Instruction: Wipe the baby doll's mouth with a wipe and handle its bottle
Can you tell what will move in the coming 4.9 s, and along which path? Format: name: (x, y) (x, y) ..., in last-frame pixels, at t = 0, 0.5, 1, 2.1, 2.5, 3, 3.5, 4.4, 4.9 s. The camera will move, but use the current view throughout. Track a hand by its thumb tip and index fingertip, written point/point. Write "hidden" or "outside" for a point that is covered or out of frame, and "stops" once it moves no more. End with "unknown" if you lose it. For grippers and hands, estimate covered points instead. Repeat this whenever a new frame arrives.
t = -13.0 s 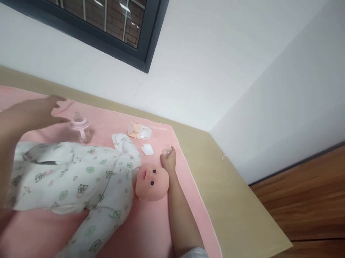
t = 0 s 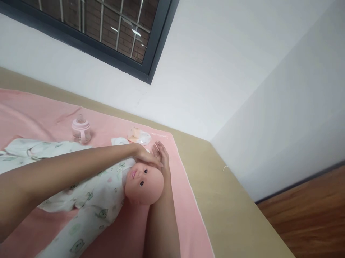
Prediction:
folded white wipe: hidden hidden (149, 156) (142, 158) (125, 175) (127, 177) (128, 175) (132, 173) (136, 176)
right hand: (160, 147)/(158, 141) (150, 154)/(152, 148) (153, 154)/(156, 146) (152, 153)/(154, 147) (151, 152)/(153, 147) (151, 152)/(150, 150) (150, 153)/(149, 151) stops

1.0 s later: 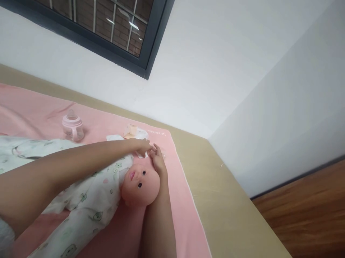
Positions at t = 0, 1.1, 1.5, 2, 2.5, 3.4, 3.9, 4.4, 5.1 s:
folded white wipe: (146, 154) (137, 157) (118, 175) (122, 177) (122, 175) (127, 173) (131, 176) (128, 171) (128, 169)
left hand: (147, 156)/(148, 152) (145, 155)/(146, 156) (129, 171)/(129, 175) (124, 176)/(124, 179) (124, 171)/(122, 177) (128, 168)/(127, 174) (128, 172)/(127, 179) (130, 164)/(131, 170) unknown
right hand: (150, 153)/(153, 144) (149, 151)/(151, 145) (148, 150)/(150, 145) (148, 151)/(147, 148) (147, 151)/(146, 149) stops

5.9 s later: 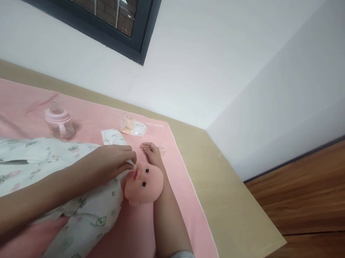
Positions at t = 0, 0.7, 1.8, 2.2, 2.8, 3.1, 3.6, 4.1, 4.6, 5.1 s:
folded white wipe: (129, 165) (131, 170) (129, 166) (126, 182) (128, 169) (130, 167) (131, 169) (132, 173) (124, 153) (132, 136)
left hand: (127, 162)/(126, 169) (129, 165)/(129, 173) (126, 163)/(127, 170) (127, 175)/(121, 183) (121, 167)/(120, 173) (124, 163)/(123, 170) (129, 165)/(126, 171) (130, 166)/(129, 172) (125, 148)/(126, 153) (115, 126)/(114, 121)
right hand: (144, 148)/(143, 145) (144, 147)/(142, 145) (144, 148)/(142, 146) (143, 149)/(142, 146) (143, 148)/(142, 146) (143, 148)/(142, 146) (143, 148)/(142, 146) (143, 148)/(142, 145) (149, 146)/(146, 148) (144, 139)/(138, 141)

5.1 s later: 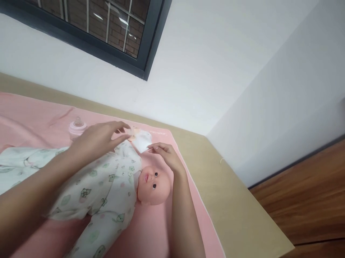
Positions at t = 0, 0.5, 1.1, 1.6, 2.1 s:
pink baby bottle with handles: (78, 130) (78, 130) (83, 133) (92, 126) (131, 146)
clear bottle cap: hidden hidden (167, 153) (169, 151) (162, 136)
folded white wipe: (142, 143) (146, 155) stops
left hand: (130, 136)/(128, 131) (80, 111)/(72, 109) (82, 133)/(83, 128) (101, 129)/(98, 118) (134, 156)/(138, 133)
right hand: (154, 146)/(148, 148) (153, 155)/(150, 157) (165, 155)/(168, 148) (164, 151)/(170, 146) (152, 144)/(164, 123)

